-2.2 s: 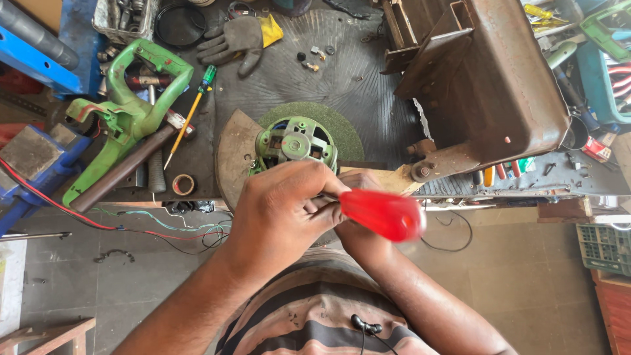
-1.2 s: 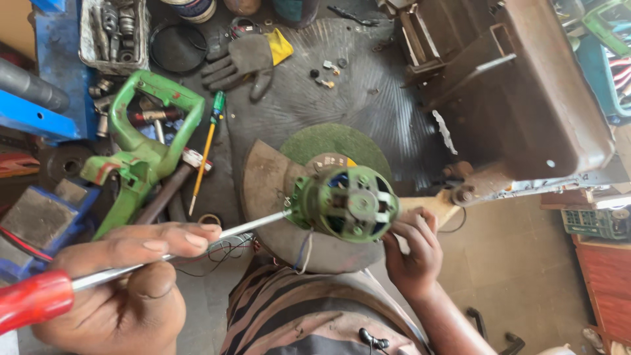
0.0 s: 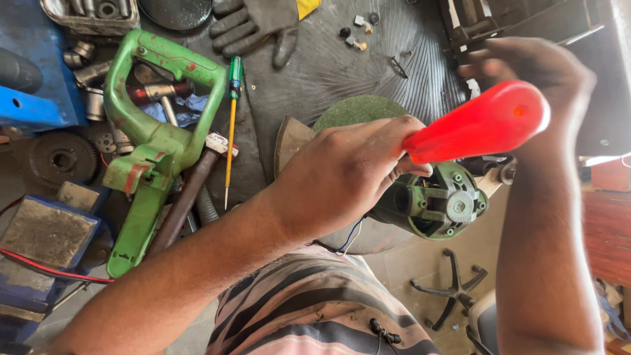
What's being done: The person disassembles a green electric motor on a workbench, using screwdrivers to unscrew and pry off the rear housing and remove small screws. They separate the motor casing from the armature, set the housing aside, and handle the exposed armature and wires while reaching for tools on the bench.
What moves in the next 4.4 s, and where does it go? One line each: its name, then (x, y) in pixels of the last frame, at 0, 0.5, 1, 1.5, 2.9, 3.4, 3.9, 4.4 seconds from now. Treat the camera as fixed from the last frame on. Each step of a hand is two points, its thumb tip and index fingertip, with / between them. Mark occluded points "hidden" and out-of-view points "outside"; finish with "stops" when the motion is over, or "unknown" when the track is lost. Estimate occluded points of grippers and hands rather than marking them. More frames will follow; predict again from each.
red-handled screwdriver: (429, 144) (453, 155) (487, 196) hidden (535, 169) (451, 136) (412, 147) (415, 142)
left hand: (416, 168)/(423, 130) (432, 176)/(437, 144) (444, 192)/(447, 188) outside outside (539, 188)/(530, 131) (460, 173)/(446, 151) (463, 170)/(470, 148)
right hand: (486, 69)/(491, 49) (617, 136)/(598, 100) (618, 277)/(600, 213) (576, 163)/(616, 112) (436, 187)/(428, 129) (417, 156)/(404, 139) (415, 160)/(402, 148) (410, 166)/(390, 147)

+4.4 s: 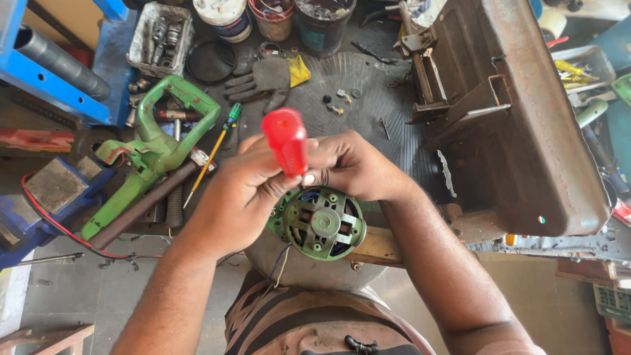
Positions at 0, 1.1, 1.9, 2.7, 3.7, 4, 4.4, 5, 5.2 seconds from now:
red-handled screwdriver: (291, 160) (273, 150) (297, 166) (344, 173) (414, 213) (528, 354) outside (258, 290) (238, 283)
long dark screw: hidden hidden hidden hidden (311, 174) (344, 149) (371, 129) stops
left hand: (310, 183)/(318, 165) (314, 181)/(300, 156) (323, 194)/(305, 161) (303, 192)/(289, 161) (304, 176)/(305, 166) (349, 137)/(347, 130) (377, 104)/(385, 97) (271, 251)/(276, 238) (274, 247)/(276, 237)
right hand: (304, 189)/(291, 170) (299, 194)/(294, 181) (307, 188)/(305, 178) (324, 186)/(321, 180) (384, 211)/(395, 198) outside outside (261, 320)/(259, 308) (226, 296)/(245, 293)

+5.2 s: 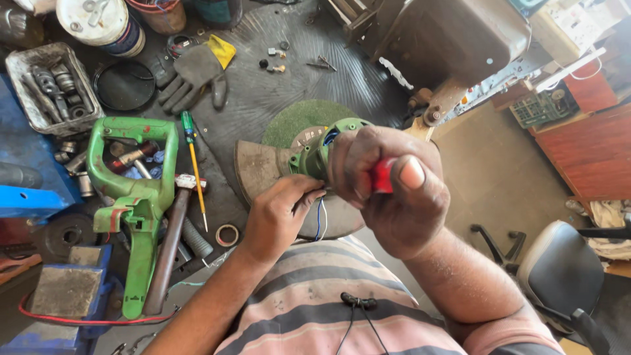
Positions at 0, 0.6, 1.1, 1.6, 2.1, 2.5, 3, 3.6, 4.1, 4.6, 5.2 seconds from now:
red-handled screwdriver: (381, 177) (390, 179) (392, 177) (340, 167) (390, 195) (371, 171) (388, 154) (338, 163) (323, 173) (329, 183) (340, 181)
left hand: (320, 194)/(318, 184) (320, 195)/(317, 185) (320, 195)/(317, 186) (288, 168)/(289, 158) (423, 223)/(431, 183) (418, 204)/(438, 153) (470, 212)/(433, 164) (418, 184)/(352, 138) (413, 177)/(326, 122) (410, 189)/(334, 120) (417, 192)/(342, 125)
right hand: (410, 164)/(371, 198) (435, 170)/(376, 194) (442, 166)/(376, 191) (426, 184)/(395, 222) (365, 171)/(354, 189) (381, 217)/(363, 208) (339, 195)/(312, 174) (342, 181)/(330, 161) (331, 182)/(335, 166) (332, 192)/(331, 173) (329, 200)/(326, 170)

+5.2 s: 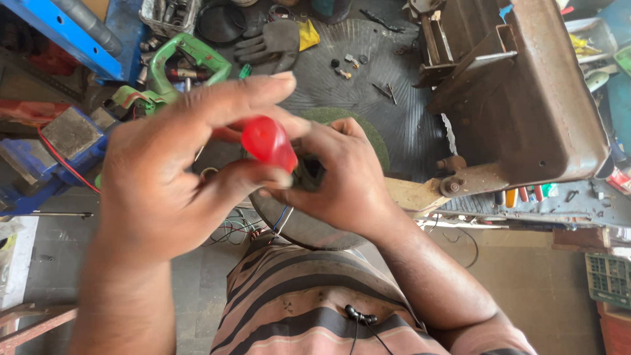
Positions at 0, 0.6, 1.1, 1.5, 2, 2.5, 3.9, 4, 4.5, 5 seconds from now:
red-handled screwdriver: (276, 153) (278, 144) (303, 126) (297, 134) (294, 150) (578, 98) (228, 112) (241, 112) (245, 116) (245, 116)
green motor housing: (308, 173) (308, 173) (308, 173) (308, 173) (308, 173) (308, 173) (308, 173) (316, 136) (328, 127) (339, 130)
left hand: (306, 183)/(268, 70) (291, 180)/(290, 160) (298, 166)/(295, 153) (302, 166)/(291, 154) (305, 190)/(288, 168) (295, 181)/(292, 178) (227, 118)/(232, 77) (230, 121)/(239, 86) (323, 207)/(353, 113) (326, 208)/(353, 120)
right hand: (278, 182)/(292, 153) (287, 176)/(295, 152) (288, 174)/(296, 150) (285, 174)/(287, 146) (286, 177)/(291, 158) (553, 133)/(512, 125) (325, 223)/(392, 132) (318, 221)/(379, 136) (320, 210)/(363, 144) (321, 217)/(364, 144)

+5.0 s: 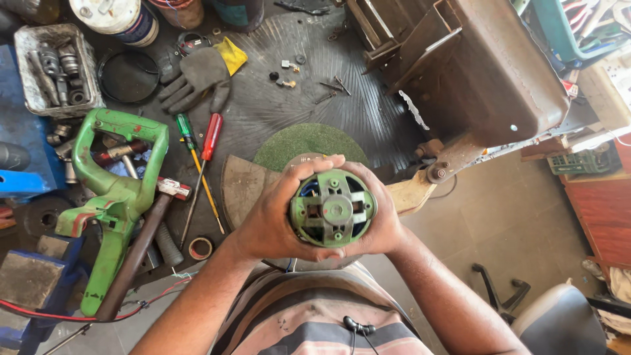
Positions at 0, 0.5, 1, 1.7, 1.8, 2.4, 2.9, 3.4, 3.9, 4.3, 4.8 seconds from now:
green motor housing: (332, 208) (340, 211) (348, 217) (336, 341) (330, 349) outside (323, 354) (305, 333) (335, 353) (367, 352) (371, 353)
left hand: (338, 261)/(329, 163) (346, 271)/(332, 156) (246, 257)/(277, 246) (284, 341)/(343, 305) (294, 346)/(347, 310) outside/(295, 317) outside/(303, 312) outside/(285, 305) (318, 349)/(298, 304) outside/(358, 352) outside/(360, 354)
right hand: (330, 256)/(341, 165) (333, 262)/(352, 164) (349, 276)/(364, 163) outside outside outside/(309, 308) outside/(306, 322) outside/(322, 286) (333, 337)/(316, 298) (352, 303)/(335, 298) (370, 310)/(355, 307)

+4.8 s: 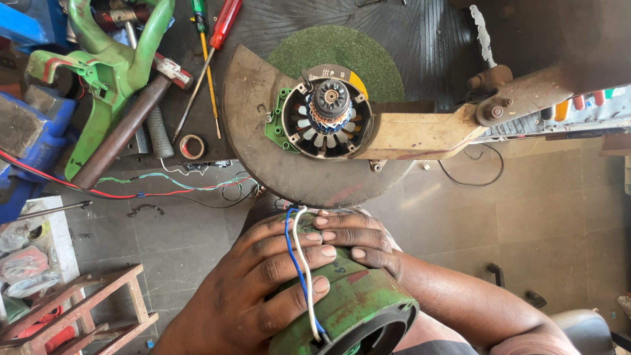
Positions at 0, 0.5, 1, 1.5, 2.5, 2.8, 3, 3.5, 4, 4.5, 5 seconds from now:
green motor housing: (340, 296) (325, 307) (319, 277) (342, 282) (352, 291) (349, 288) (344, 284) (249, 238) outside outside outside
left hand: (314, 310)/(317, 287) (303, 320)/(300, 283) (295, 230)/(317, 219) (335, 309)/(304, 230) (322, 336)/(312, 252) (318, 330)/(307, 244) (310, 316)/(298, 239) (199, 229)/(212, 178) (264, 15)/outside (280, 18)/outside (284, 36)/outside
right hand: (357, 255)/(340, 247) (355, 277)/(334, 245) (340, 281)/(336, 252) (339, 272)/(335, 248) (341, 235)/(341, 222) (338, 243)/(342, 224) (340, 236)/(336, 219) (284, 268)/(283, 180) (356, 234)/(385, 212) (342, 236)/(365, 220) (296, 159)/(342, 95)

